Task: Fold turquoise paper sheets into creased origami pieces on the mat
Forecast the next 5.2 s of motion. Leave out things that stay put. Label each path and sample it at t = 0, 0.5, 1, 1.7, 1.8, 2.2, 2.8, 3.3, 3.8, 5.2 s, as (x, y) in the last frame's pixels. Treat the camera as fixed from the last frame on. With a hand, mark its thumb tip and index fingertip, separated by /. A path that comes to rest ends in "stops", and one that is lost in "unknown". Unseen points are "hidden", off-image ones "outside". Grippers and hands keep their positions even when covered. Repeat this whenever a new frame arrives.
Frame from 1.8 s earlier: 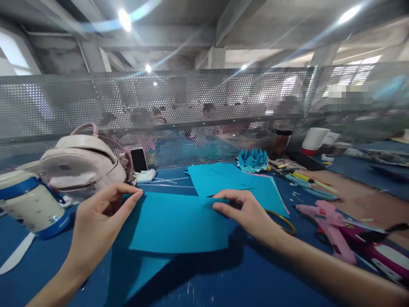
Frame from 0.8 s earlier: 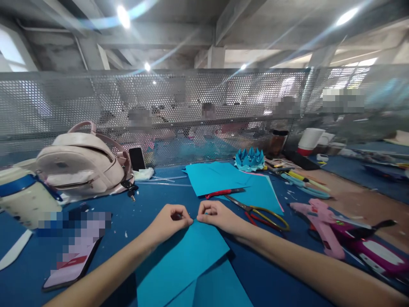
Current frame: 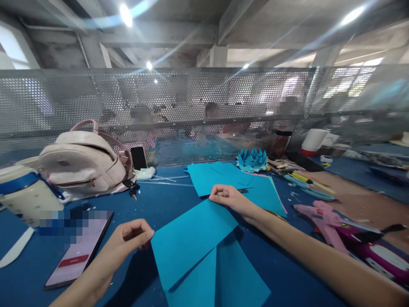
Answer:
large creased turquoise paper sheet: (204, 258) (211, 176) (200, 239) (207, 279) (208, 280) (213, 282) (204, 269) (200, 254) (202, 256) (202, 258)
left hand: (158, 228)/(148, 244) (158, 218)/(160, 224) (167, 203)/(182, 220) (176, 236)/(175, 213) (174, 253)/(173, 221) (171, 248)/(168, 230) (172, 230)/(172, 230) (173, 226)/(175, 227) (174, 225)/(175, 226) (173, 225)/(171, 233)
right hand: (208, 197)/(214, 200) (240, 167)/(240, 171) outside (201, 240)/(207, 237) (206, 235)/(211, 232) (183, 239)/(185, 231) (177, 231)/(174, 232) (176, 227)/(177, 231) stops

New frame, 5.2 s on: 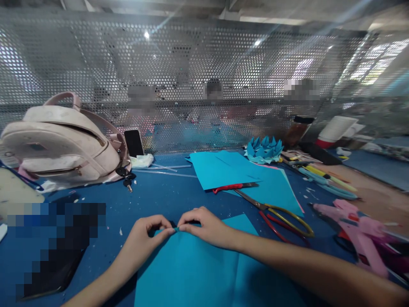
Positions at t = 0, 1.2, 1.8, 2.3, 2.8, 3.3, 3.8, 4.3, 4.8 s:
left hand: (174, 228)/(172, 237) (165, 221)/(155, 231) (158, 220)/(153, 227) (157, 221)/(153, 227) (159, 220)/(154, 229) (155, 219)/(157, 203) (151, 225)/(160, 215) (150, 227)/(161, 220) (154, 230)/(158, 212)
right hand: (180, 227)/(177, 232) (184, 217)/(181, 211) unknown

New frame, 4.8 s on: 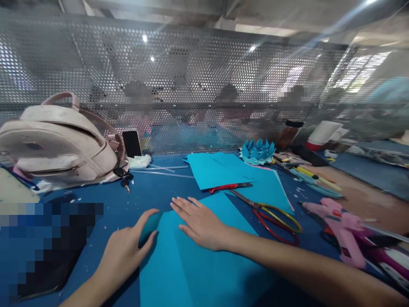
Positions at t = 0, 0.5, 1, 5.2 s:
large creased turquoise paper sheet: (206, 261) (219, 260) stops
left hand: (151, 228)/(156, 211) (146, 232)/(157, 214) (145, 242)/(156, 217) unknown

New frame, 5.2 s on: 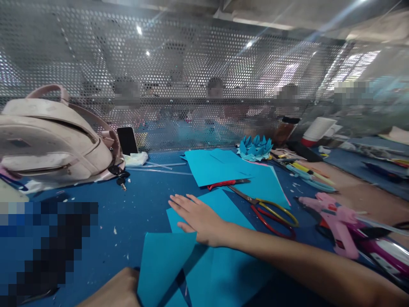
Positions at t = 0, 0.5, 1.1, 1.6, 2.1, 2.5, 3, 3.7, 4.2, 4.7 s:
large creased turquoise paper sheet: (220, 258) (221, 260) (223, 262) (227, 255) (242, 256) (256, 282) (245, 270) (243, 270) (243, 270) (238, 265)
narrow turquoise paper strip: hidden hidden (161, 262) (150, 216) (186, 290) (206, 303) (188, 293) (187, 290) (185, 289) (181, 284)
right hand: (176, 225)/(168, 203) (176, 226)/(168, 203) (176, 228)/(169, 200) (190, 238)/(178, 210) (226, 205)/(216, 209) (227, 229)/(219, 237) (217, 228)/(222, 242) (215, 232)/(220, 246) (213, 229)/(219, 241) (209, 224)/(217, 235)

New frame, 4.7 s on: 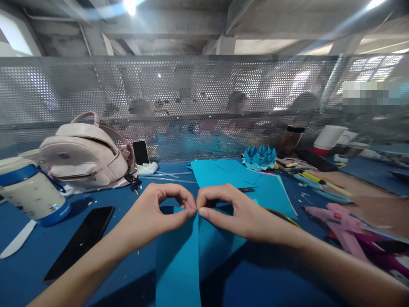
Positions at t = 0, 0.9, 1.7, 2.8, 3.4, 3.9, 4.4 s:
large creased turquoise paper sheet: (217, 240) (217, 243) (215, 243) (215, 244) (211, 246) (220, 206) (192, 221)
narrow turquoise paper strip: (178, 260) (175, 260) (174, 260) (173, 260) (144, 208) (149, 203) (149, 203)
left hand: (191, 210)/(195, 214) (192, 211)/(192, 213) (189, 214)/(191, 217) (189, 216)/(191, 218) (135, 161)/(135, 159) (149, 170)/(151, 168) (169, 184)/(163, 188)
right hand: (198, 211)/(204, 220) (196, 207)/(197, 216) (196, 213)/(196, 218) (194, 212)/(196, 216) (196, 209)/(197, 213) (214, 161)/(216, 166) (221, 155)/(215, 158)

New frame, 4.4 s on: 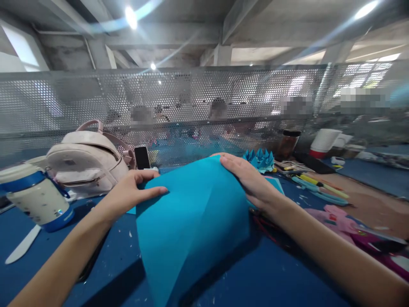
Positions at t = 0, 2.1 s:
large creased turquoise paper sheet: (192, 222) (193, 292)
left hand: (170, 187)/(164, 191) outside
right hand: (216, 160)/(212, 163) outside

